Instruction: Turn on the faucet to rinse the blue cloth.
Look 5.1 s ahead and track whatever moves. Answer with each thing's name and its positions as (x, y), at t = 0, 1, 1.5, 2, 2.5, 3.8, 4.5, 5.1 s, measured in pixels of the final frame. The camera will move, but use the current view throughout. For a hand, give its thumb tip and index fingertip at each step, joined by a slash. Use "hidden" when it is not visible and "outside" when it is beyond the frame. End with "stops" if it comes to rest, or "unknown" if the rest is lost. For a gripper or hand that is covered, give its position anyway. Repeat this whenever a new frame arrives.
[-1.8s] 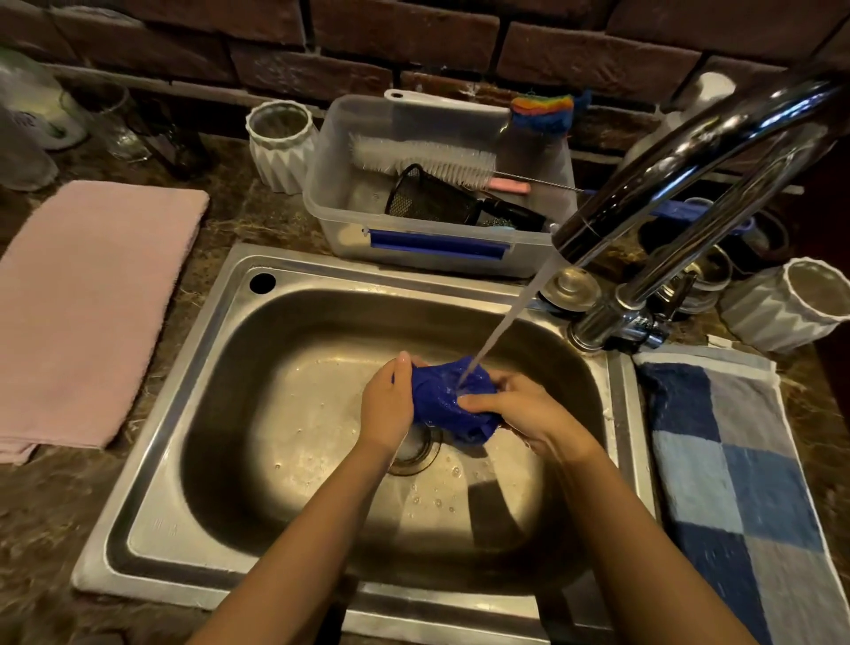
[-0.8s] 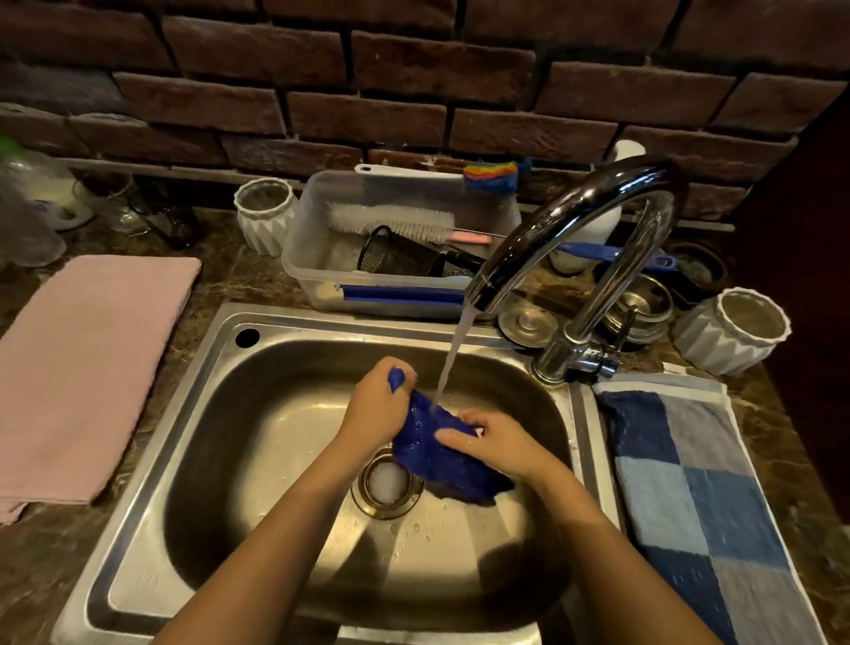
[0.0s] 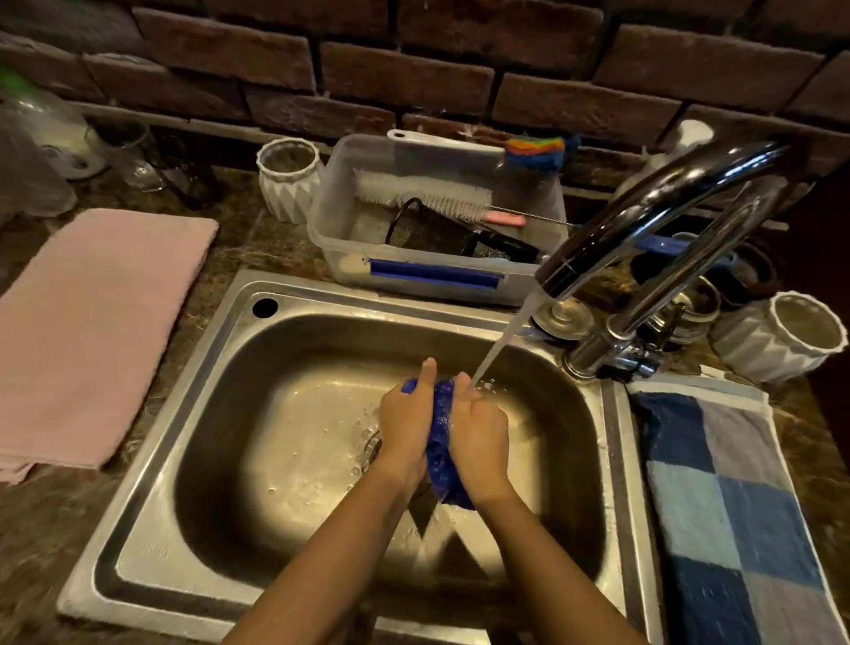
left hand: (431, 362)/(443, 392) (458, 389)/(460, 397) (439, 395)/(447, 400) (444, 390)/(458, 403) (447, 390)/(454, 400) (454, 373)/(472, 393) (454, 371)/(475, 386) (431, 369)/(445, 402)
right hand: (463, 372)/(441, 408) (456, 381)/(438, 419) (452, 362)/(448, 397) (459, 372)/(445, 402) (458, 384)/(439, 415) (470, 358)/(453, 392) (471, 375)/(447, 378) (451, 384)/(468, 403)

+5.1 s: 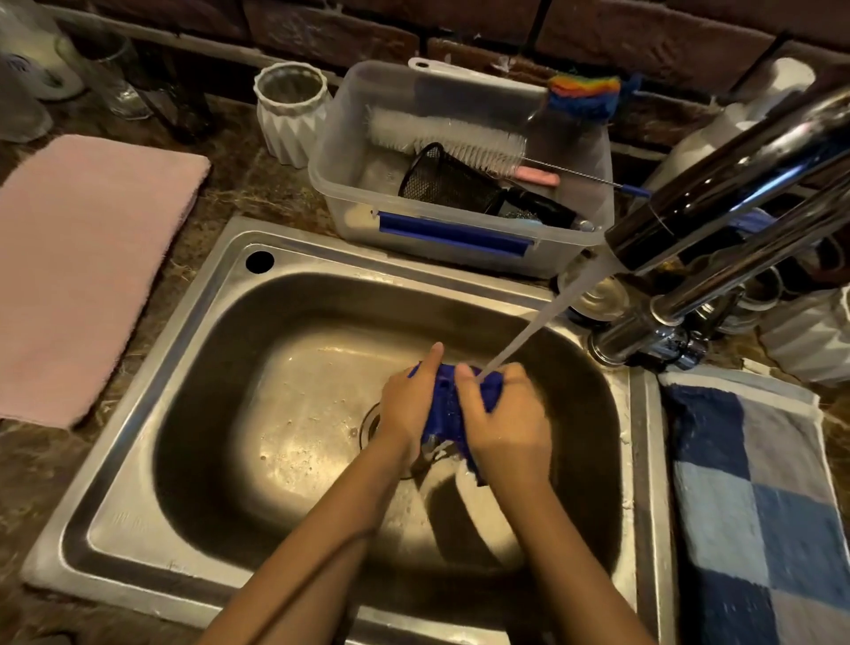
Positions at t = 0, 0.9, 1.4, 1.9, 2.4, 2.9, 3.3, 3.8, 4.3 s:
blue cloth: (448, 406) (461, 427) (472, 430) (444, 399) (447, 389) (449, 391) (451, 415) stops
left hand: (441, 342)/(455, 380) (455, 370)/(475, 389) (477, 372)/(494, 391) (405, 371)/(403, 383) (427, 357)/(440, 353) (433, 379)/(439, 342) (450, 418)/(434, 411) (441, 368)/(465, 376) (454, 377)/(474, 384)
right hand: (464, 362)/(481, 384) (480, 339)/(462, 368) (492, 343)/(476, 369) (479, 371)/(466, 372) (486, 445)/(473, 424) (476, 368)/(454, 371) (491, 336)/(473, 341) (471, 333)/(458, 360) (480, 340)/(461, 372)

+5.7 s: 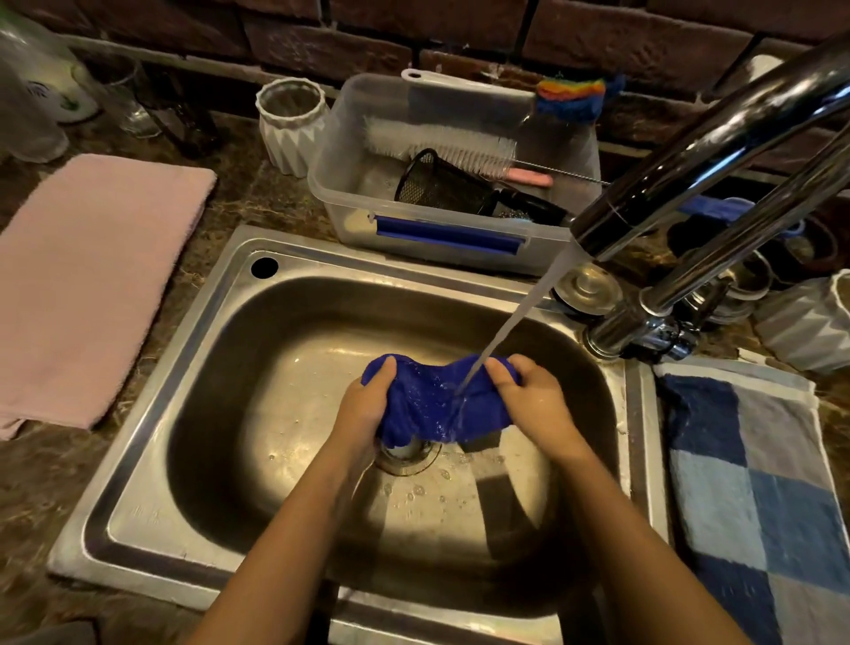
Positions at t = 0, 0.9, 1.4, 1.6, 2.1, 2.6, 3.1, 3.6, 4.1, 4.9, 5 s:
blue cloth: (440, 399) (457, 406) (457, 392) (466, 390) (451, 416) (439, 402) (457, 408) (451, 397) (442, 387) (444, 388) (445, 365)
left hand: (397, 361)/(407, 370) (456, 366)/(478, 371) (439, 323)/(467, 344) (442, 327)/(448, 372) (445, 352)/(474, 364) (438, 345)/(462, 366) (453, 368)/(479, 377) (456, 345)/(461, 365) (431, 341)/(433, 346) (451, 337)/(471, 361) (460, 344)/(481, 362)
right hand: (487, 360)/(484, 378) (481, 314)/(463, 349) (444, 352)/(442, 354) (467, 342)/(468, 347) (453, 337)/(452, 376) (445, 348)/(440, 381) (474, 329)/(465, 357) (464, 326)/(444, 351) (486, 353)/(472, 360) (460, 345)/(446, 397) (480, 329)/(455, 376)

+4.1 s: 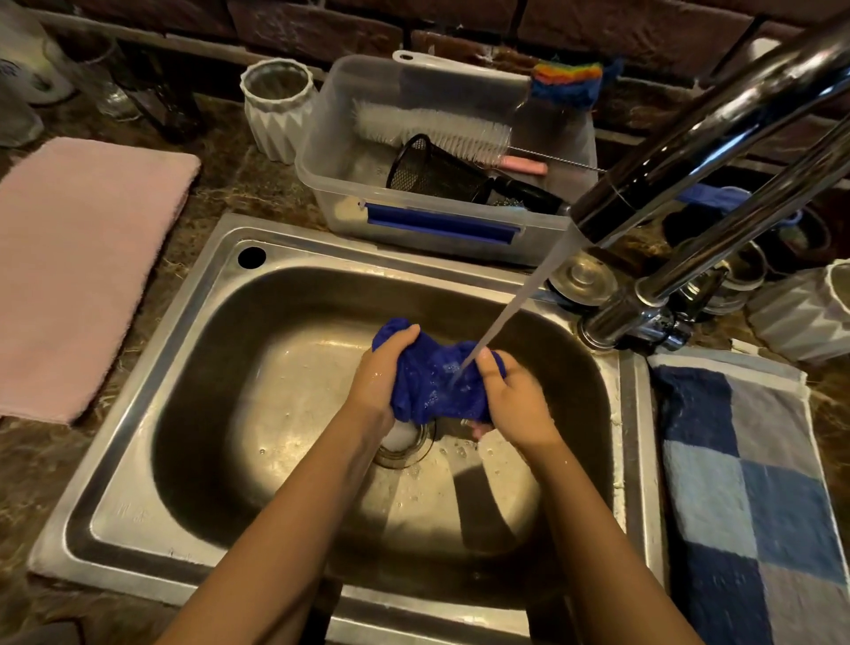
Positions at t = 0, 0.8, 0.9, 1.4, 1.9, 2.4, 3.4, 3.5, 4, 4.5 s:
blue cloth: (436, 379) (438, 380) (438, 357) (461, 404) (461, 385) (460, 386) (458, 405) (464, 411) (440, 395) (474, 385)
left hand: (424, 333)/(426, 337) (444, 328)/(465, 352) (454, 335)/(475, 354) (451, 337)/(483, 356) (446, 341)/(465, 363) (450, 334)/(472, 347) (448, 365)/(469, 384) (459, 377)/(476, 390) (445, 347)/(471, 355) (465, 362)/(476, 377)
right hand: (481, 344)/(466, 351) (454, 336)/(439, 389) (474, 320)/(449, 368) (456, 348)/(445, 337) (475, 328)/(472, 327) (487, 323)/(469, 351) (476, 308)/(458, 337) (480, 312)/(462, 342) (462, 314)/(444, 352) (496, 300)/(478, 328)

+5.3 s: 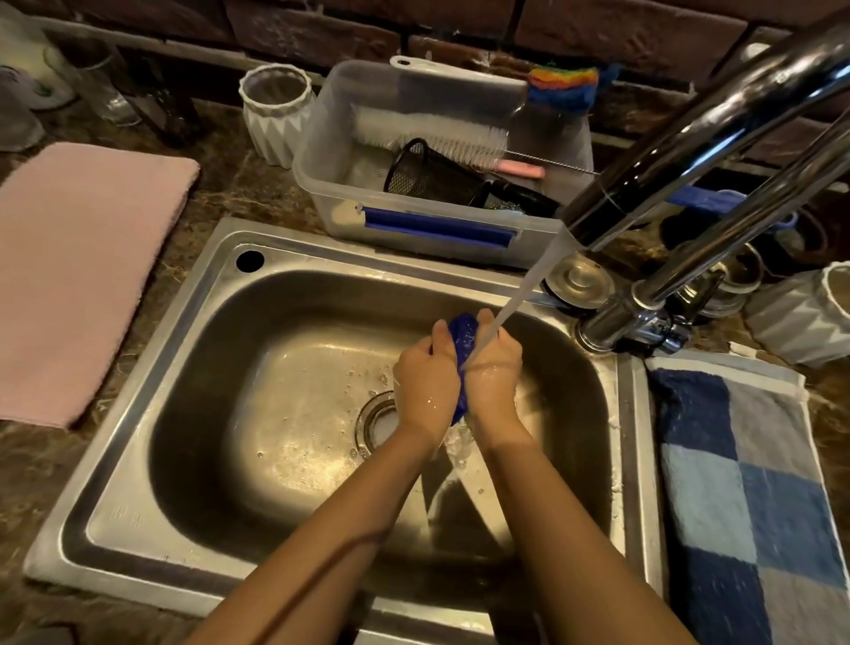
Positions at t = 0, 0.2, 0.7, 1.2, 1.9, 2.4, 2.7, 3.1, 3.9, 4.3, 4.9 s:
blue cloth: (461, 362) (441, 385) (463, 370) (458, 394) (458, 384) (453, 376) (450, 382) (451, 382) (450, 397) (446, 377) (446, 372)
left hand: (439, 319)/(467, 347) (442, 316)/(460, 336) (450, 327)/(472, 353) (452, 347)/(478, 375) (470, 350)/(490, 350) (478, 347)/(496, 354) (423, 372)/(432, 370) (418, 335)/(464, 357) (441, 353)/(454, 357) (434, 340)/(457, 350) (422, 330)/(435, 351)
right hand: (480, 310)/(459, 332) (468, 329)/(444, 343) (487, 302)/(467, 322) (493, 300)/(468, 331) (505, 370)/(489, 378) (471, 339)/(459, 341) (458, 341)/(460, 323) (475, 323)/(479, 302) (466, 327)/(451, 351) (438, 355)/(440, 333) (469, 327)/(460, 356)

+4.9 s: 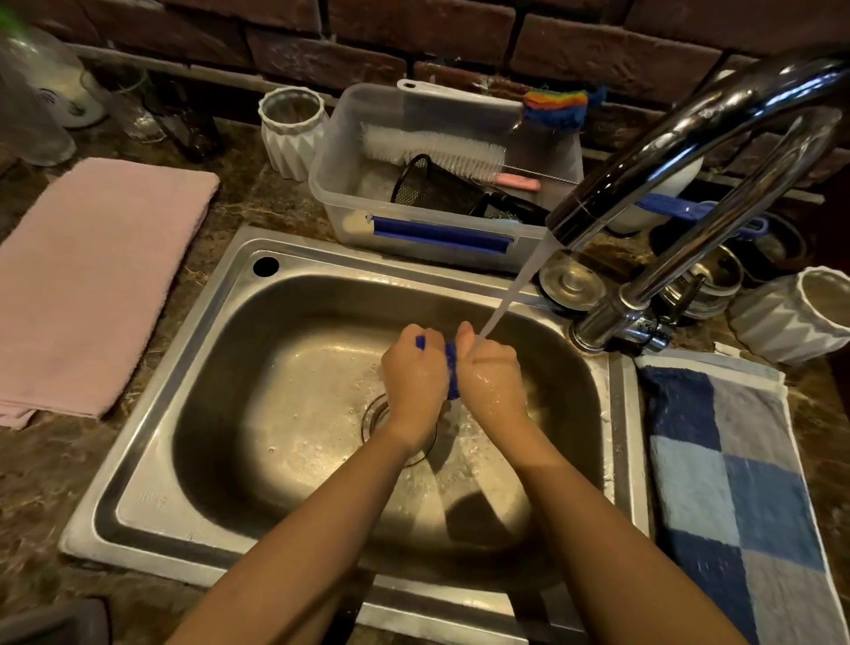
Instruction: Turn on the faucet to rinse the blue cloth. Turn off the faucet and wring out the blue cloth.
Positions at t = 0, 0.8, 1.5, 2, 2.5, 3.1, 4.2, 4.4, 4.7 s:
blue cloth: (449, 368) (438, 383) (445, 406) (448, 371) (463, 382) (478, 383) (450, 395) (451, 403) (446, 414)
left hand: (426, 329)/(439, 348) (434, 343)/(447, 358) (459, 327)/(478, 344) (454, 331)/(472, 344) (465, 348)/(480, 357) (480, 334)/(484, 349) (451, 349)/(461, 357) (434, 350)/(452, 355) (423, 350)/(444, 370)
right hand: (470, 326)/(462, 354) (419, 368)/(431, 359) (467, 306)/(454, 332) (480, 300)/(457, 334) (490, 300)/(471, 331) (664, 368)/(675, 358) (432, 423)/(446, 342) (448, 385)/(440, 362) (449, 365)/(443, 394)

